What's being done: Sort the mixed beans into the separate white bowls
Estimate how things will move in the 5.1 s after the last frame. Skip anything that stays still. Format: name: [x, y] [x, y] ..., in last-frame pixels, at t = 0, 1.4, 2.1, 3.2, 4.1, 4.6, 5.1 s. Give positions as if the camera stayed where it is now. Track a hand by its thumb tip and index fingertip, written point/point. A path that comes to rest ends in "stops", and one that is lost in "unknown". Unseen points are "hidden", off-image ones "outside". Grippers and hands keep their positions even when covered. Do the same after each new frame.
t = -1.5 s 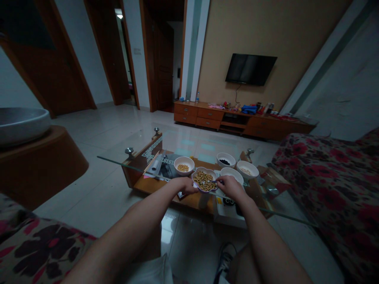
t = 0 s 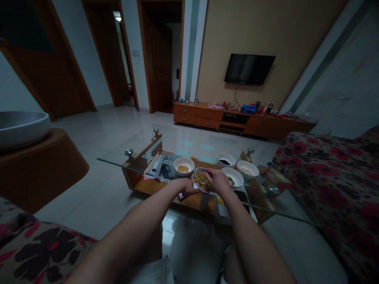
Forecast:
small bean: hidden hidden hidden hidden hidden [209, 184] [216, 173]
right hand: [206, 173]/[204, 170] [215, 187]/[215, 187] [216, 183]/[217, 183] [213, 184]/[211, 185] [212, 184]/[210, 186] [211, 183]/[209, 185] [218, 174]/[216, 172]

